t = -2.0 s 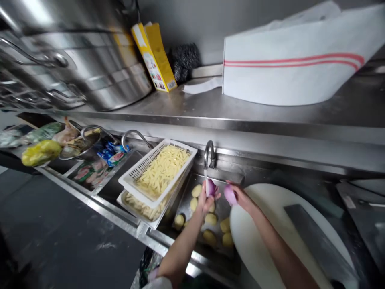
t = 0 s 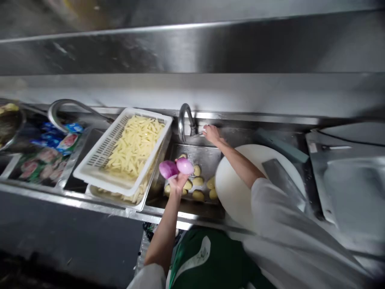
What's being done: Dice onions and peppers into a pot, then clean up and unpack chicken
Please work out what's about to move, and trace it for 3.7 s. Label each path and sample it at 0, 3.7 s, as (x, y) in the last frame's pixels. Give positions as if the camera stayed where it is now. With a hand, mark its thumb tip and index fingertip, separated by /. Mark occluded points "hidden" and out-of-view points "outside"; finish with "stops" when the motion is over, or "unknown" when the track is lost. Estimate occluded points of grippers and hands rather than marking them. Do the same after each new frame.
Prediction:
darker red onion half: (168, 169) (123, 277)
paler red onion half: (185, 166) (146, 255)
black-handled steel cleaver: (284, 183) (226, 163)
left hand: (170, 163)/(176, 159) (139, 263)/(146, 240)
right hand: (203, 133)/(203, 131) (230, 175)/(234, 184)

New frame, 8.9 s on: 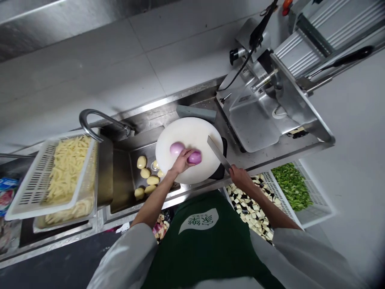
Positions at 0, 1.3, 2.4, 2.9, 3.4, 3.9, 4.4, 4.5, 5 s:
darker red onion half: (194, 157) (200, 153) (200, 153) (200, 153) (199, 154) (200, 153) stops
black-handled steel cleaver: (218, 153) hidden (200, 150) (195, 146) (193, 142) (190, 145) (187, 142) (190, 140) (205, 136)
left hand: (197, 164)/(198, 152) (202, 150)/(203, 147) (199, 154)/(201, 155) (198, 154)/(201, 154) (197, 154)/(199, 155) (197, 157)/(199, 158) (195, 158)/(198, 158) (192, 158)/(195, 159) (177, 136)/(180, 135)

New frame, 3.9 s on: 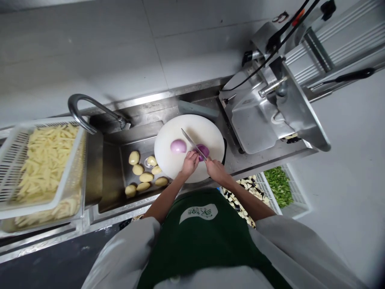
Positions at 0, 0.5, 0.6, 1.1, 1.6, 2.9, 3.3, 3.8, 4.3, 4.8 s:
black-handled steel cleaver: (193, 143) (190, 140) (194, 139) (210, 136) (261, 157) (238, 160) (221, 154) (214, 153) (206, 144) (203, 141)
left hand: (199, 156)/(201, 157) (198, 157)/(200, 157) (195, 157)/(197, 158) (184, 134)/(187, 133) (214, 155)/(223, 157) unknown
right hand: (207, 163)/(207, 162) (202, 157)/(202, 157) (206, 155)/(208, 156) (219, 153)/(219, 152) (263, 180)/(261, 183) (241, 181)/(239, 184) (228, 176)/(227, 178) (222, 171)/(221, 174) (213, 163)/(214, 165) (209, 163)/(209, 164)

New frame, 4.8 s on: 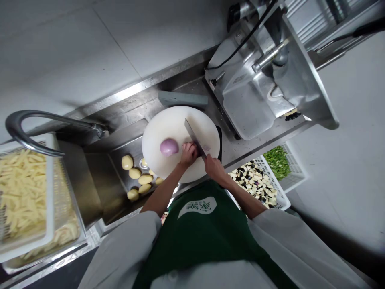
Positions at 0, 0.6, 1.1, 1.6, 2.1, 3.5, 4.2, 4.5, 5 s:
paler red onion half: (169, 147) (169, 147) (169, 147) (169, 147) (169, 147) (172, 161) stops
black-handled steel cleaver: (194, 137) (188, 141) (191, 135) (196, 133) (195, 142) (178, 147) (167, 153) (165, 152) (165, 157)
left hand: (196, 150)/(198, 148) (192, 152)/(195, 151) (198, 158)/(197, 149) (194, 152)/(192, 147) (196, 152)/(198, 150) (174, 167)/(177, 157) (171, 162)/(174, 158) stops
right hand: (205, 160)/(206, 161) (201, 164)/(202, 161) (203, 154)/(204, 156) (207, 153)/(209, 154) (206, 161)/(208, 162) (193, 163)/(196, 163) (187, 165)/(189, 165) (184, 164)/(186, 164) (185, 172)/(189, 170)

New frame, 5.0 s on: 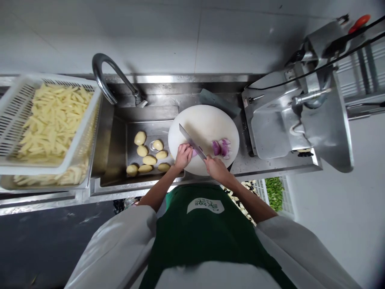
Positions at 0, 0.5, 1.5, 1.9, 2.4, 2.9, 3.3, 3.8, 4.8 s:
black-handled steel cleaver: (192, 141) (187, 138) (185, 139) (181, 135) (218, 128) (197, 131) (197, 128) (190, 127) (194, 130)
left hand: (192, 151)/(194, 149) (191, 151)/(192, 149) (188, 154)/(192, 152) (188, 154)/(191, 152) (189, 155)/(194, 145) (186, 146)/(188, 145) (185, 147)/(186, 145) (183, 149)/(185, 147) (189, 149)/(190, 147)
right hand: (205, 161)/(207, 161) (200, 157)/(200, 158) (197, 160)/(197, 160) (192, 154)/(192, 155) (221, 147)/(221, 149) (202, 149)/(202, 152) (199, 149)/(199, 151) (194, 150)/(195, 150) (197, 150)/(197, 152)

